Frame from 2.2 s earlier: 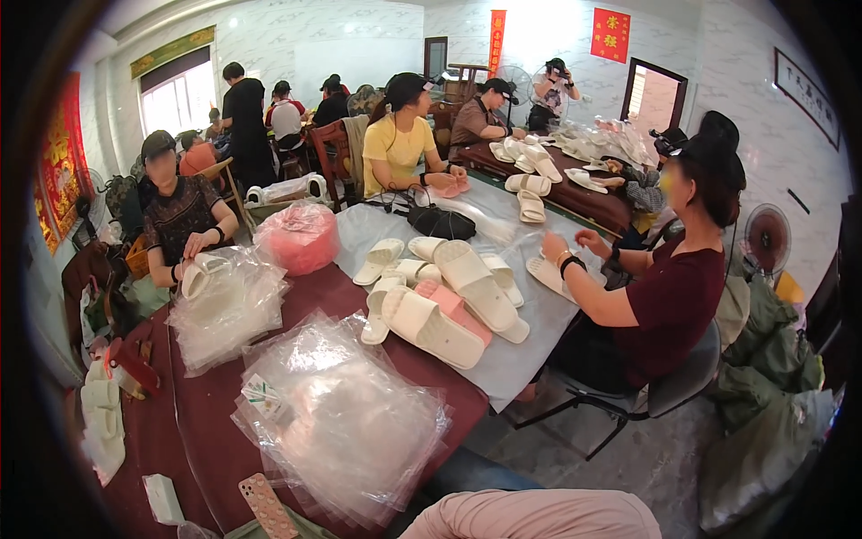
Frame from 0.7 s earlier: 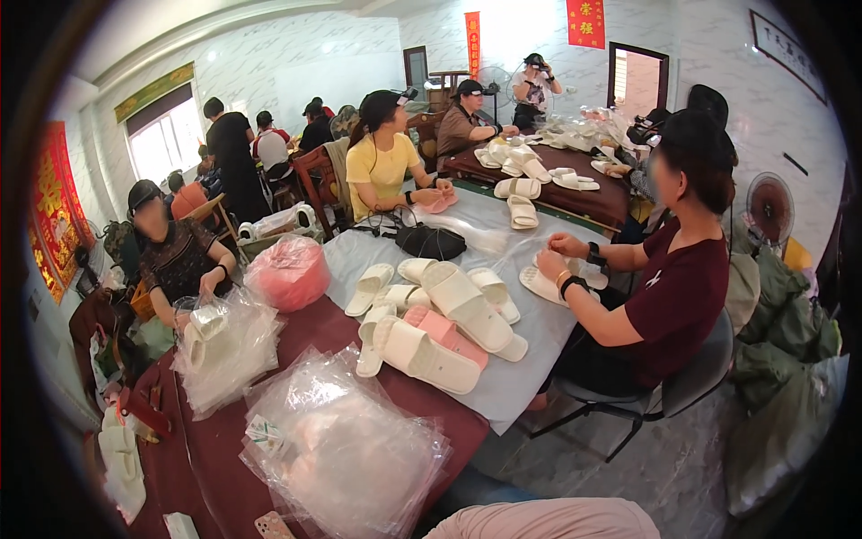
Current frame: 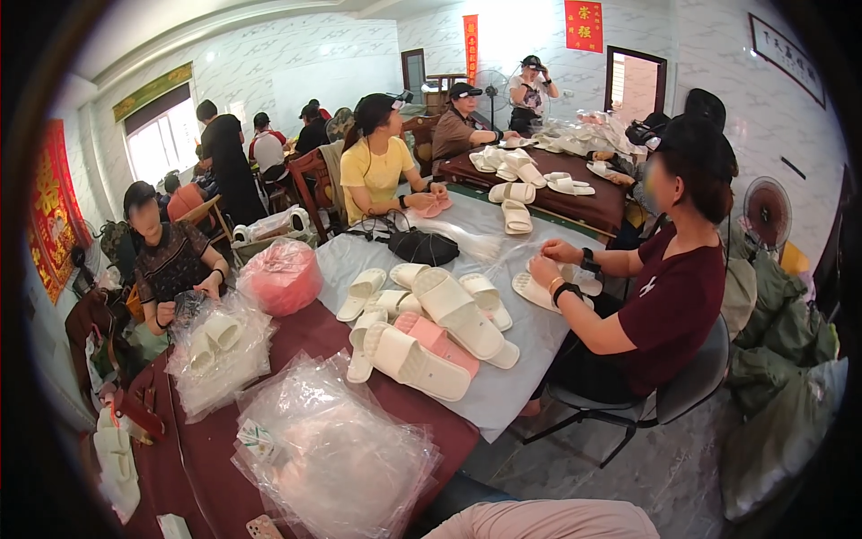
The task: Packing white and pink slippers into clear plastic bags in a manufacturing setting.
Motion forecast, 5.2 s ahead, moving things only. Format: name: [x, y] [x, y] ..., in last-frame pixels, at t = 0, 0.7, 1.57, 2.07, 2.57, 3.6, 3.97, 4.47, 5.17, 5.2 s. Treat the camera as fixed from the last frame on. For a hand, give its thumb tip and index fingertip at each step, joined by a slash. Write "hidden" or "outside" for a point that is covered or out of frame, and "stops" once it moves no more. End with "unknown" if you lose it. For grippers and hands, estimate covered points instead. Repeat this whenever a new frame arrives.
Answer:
pair of white slippers: [418, 360] [418, 360] [418, 360] [418, 360] [418, 360] [411, 361] [426, 350] [415, 339] [375, 491] [377, 495]
left hand: outside outside [384, 522]/[370, 503] [392, 513]/[374, 493] [389, 516]/[376, 500] [391, 516]/[379, 502] [389, 513]/[376, 500] [390, 514]/[377, 500] [391, 520]/[373, 506] [390, 522]/[372, 508]
right hand: outside outside [386, 495]/[370, 469] [394, 496]/[381, 468] [410, 466]/[400, 435] [419, 364]/[420, 339] [423, 335]/[428, 326] [414, 315]/[411, 312] [395, 479]/[377, 480] [399, 485]/[381, 487]

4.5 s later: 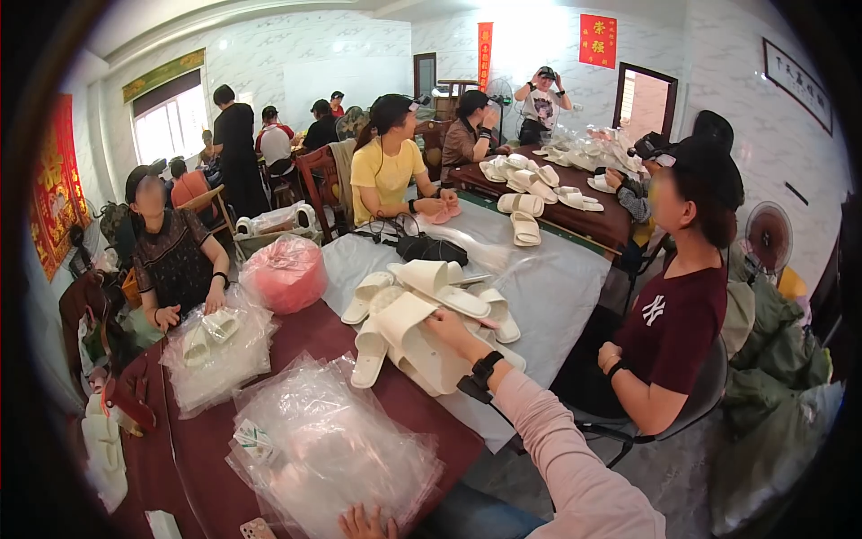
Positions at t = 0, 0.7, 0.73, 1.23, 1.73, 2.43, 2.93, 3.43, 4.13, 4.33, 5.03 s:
pair of white slippers: [424, 344] [383, 500] [385, 504] [415, 517] [417, 509] [420, 508] [424, 510] [425, 507] [432, 476] [431, 473] [416, 473]
left hand: [389, 519]/[377, 505] [389, 525]/[372, 510] [388, 527]/[371, 512] [382, 538]/[364, 524] [364, 515]/[350, 497] [360, 515]/[350, 496] [351, 505]/[348, 491] [346, 509]/[340, 492] [348, 509]/[339, 489] [349, 509]/[336, 488] [365, 511]/[352, 485]
right hand: [425, 320]/[421, 317] [403, 486]/[384, 486] [407, 492]/[388, 493] [442, 518]/[422, 521] [441, 524]/[421, 524] [439, 523]/[430, 526] [444, 524]/[435, 526] [443, 522]/[425, 521] [433, 514]/[424, 507] [430, 518]/[422, 509] [401, 522]/[393, 510]

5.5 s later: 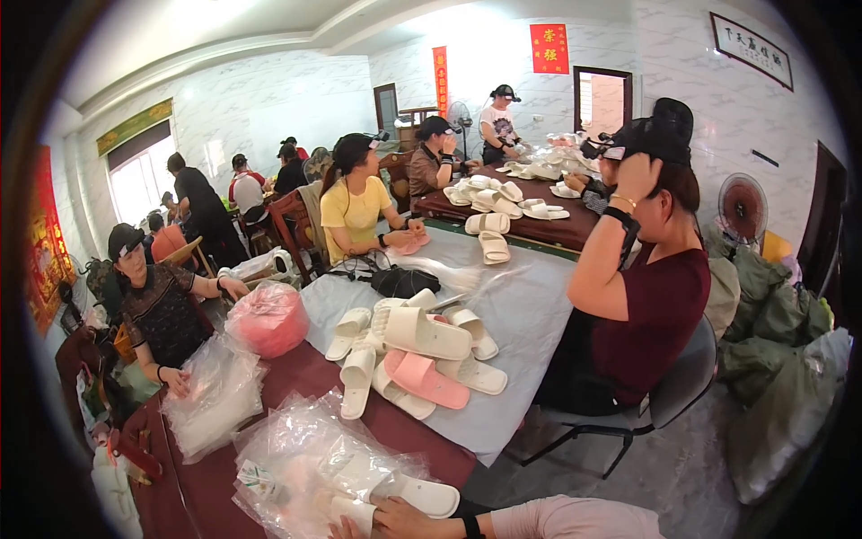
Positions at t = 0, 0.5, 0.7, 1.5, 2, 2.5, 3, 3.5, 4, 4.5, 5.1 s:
pair of white slippers: [380, 496] [365, 492] [357, 501] [397, 489] [375, 470] [376, 479] [381, 484] [384, 471] [375, 481] stops
clear plastic bag: [323, 472] [324, 472] [316, 480] [338, 472] [339, 460] [336, 467] [336, 467] [340, 469] stops
left hand: outside/[355, 520] [372, 532]/[349, 514] outside/[340, 526] [374, 528]/[357, 513] [373, 533]/[346, 522] [360, 537]/[362, 533] [371, 533]/[359, 529] [373, 534]/[390, 534] [361, 536]/[388, 530] [372, 538]/[387, 537] outside
right hand: [376, 530]/[378, 522] [370, 511]/[365, 503] [375, 519]/[363, 505] [397, 511]/[394, 495] [370, 500]/[376, 490] [367, 497]/[375, 486] [374, 512]/[375, 492] [367, 492]/[372, 476] outside/[371, 509] [386, 535]/[365, 494] [385, 531]/[369, 493]

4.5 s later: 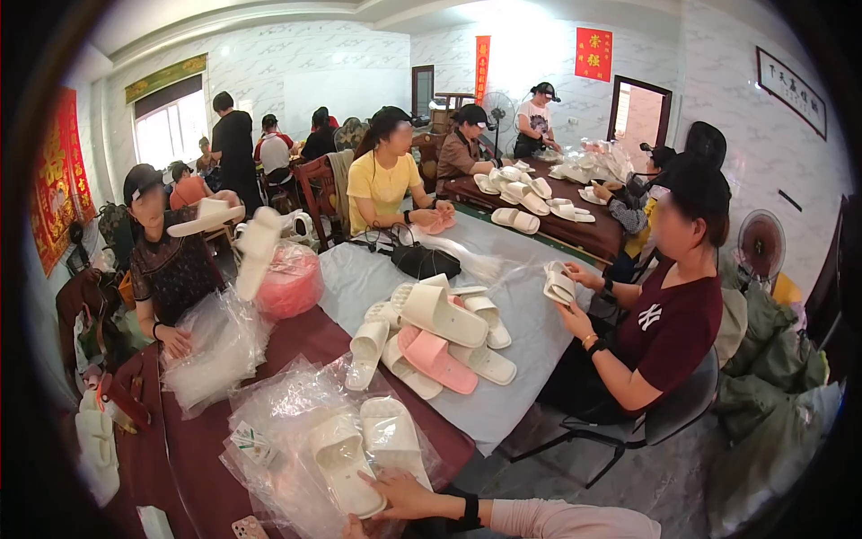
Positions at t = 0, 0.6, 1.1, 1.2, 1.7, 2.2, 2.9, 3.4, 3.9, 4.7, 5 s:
left hand: [358, 515]/[373, 515] [357, 518]/[374, 518] [353, 518]/[360, 517] [363, 519]/[367, 515] [372, 513]/[374, 517] [380, 513]/[375, 512] [378, 511]/[340, 505] [382, 512]/[341, 503] [387, 514]/[341, 502] [386, 515]/[350, 502] [389, 513]/[353, 500]
right hand: [375, 514]/[361, 469] [375, 509]/[365, 468] [405, 520]/[383, 475] [410, 524]/[380, 481] [400, 518]/[376, 481] [402, 519]/[379, 496] [405, 515]/[389, 485] [400, 514]/[382, 486] [391, 510]/[378, 480] [388, 506]/[371, 478] [393, 503]/[383, 473]

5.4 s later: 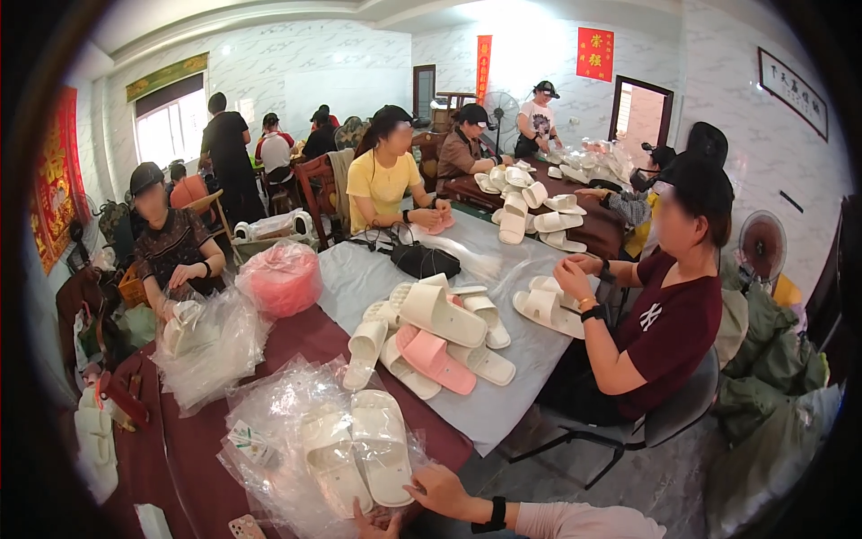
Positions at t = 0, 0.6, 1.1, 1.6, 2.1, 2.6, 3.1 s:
left hand: [394, 515]/[355, 503] [393, 513]/[376, 504] [390, 510]/[382, 510] [392, 512]/[392, 508] [396, 515]/[397, 511] stops
right hand: [407, 491]/[410, 479] [405, 484]/[408, 481] [418, 495]/[420, 488] [406, 499]/[386, 470] [412, 491]/[390, 472] [379, 498]/[363, 465] [385, 502]/[371, 475]

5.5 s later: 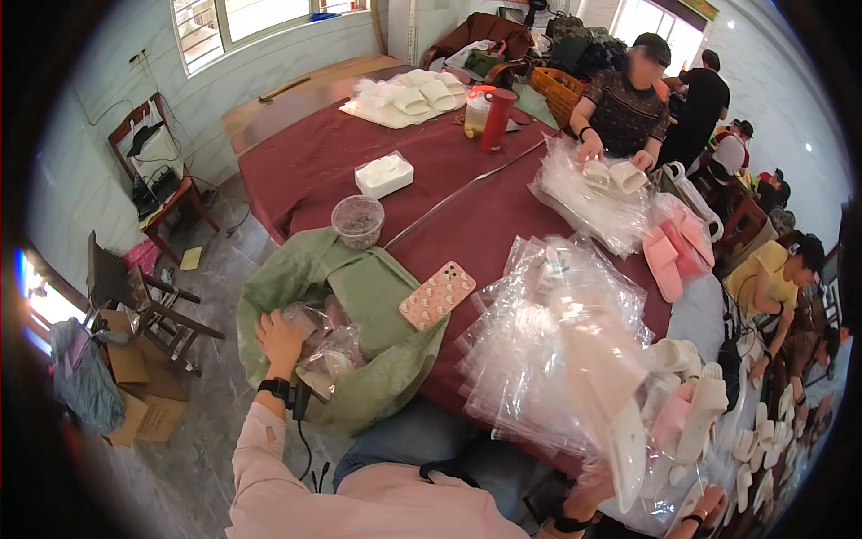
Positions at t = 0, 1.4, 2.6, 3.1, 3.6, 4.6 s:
pair of white slippers: [609, 391] [324, 345] [340, 346] stops
clear plastic bag: [606, 387] [323, 343] [340, 337] stops
green woven sack: [337, 334] [330, 327] [371, 322] stops
pair of white slippers: [712, 520] [712, 520] [712, 520] [712, 520] [650, 428] [647, 434]
left hand: [303, 331]/[283, 313] [235, 350]/[230, 343] [309, 282]/[297, 269] [519, 396]/[530, 376] stops
right hand: [588, 446]/[589, 428] [353, 357]/[341, 334] [561, 423]/[572, 411] [618, 448]/[630, 441] [639, 429]/[650, 423] [627, 435]/[652, 432]

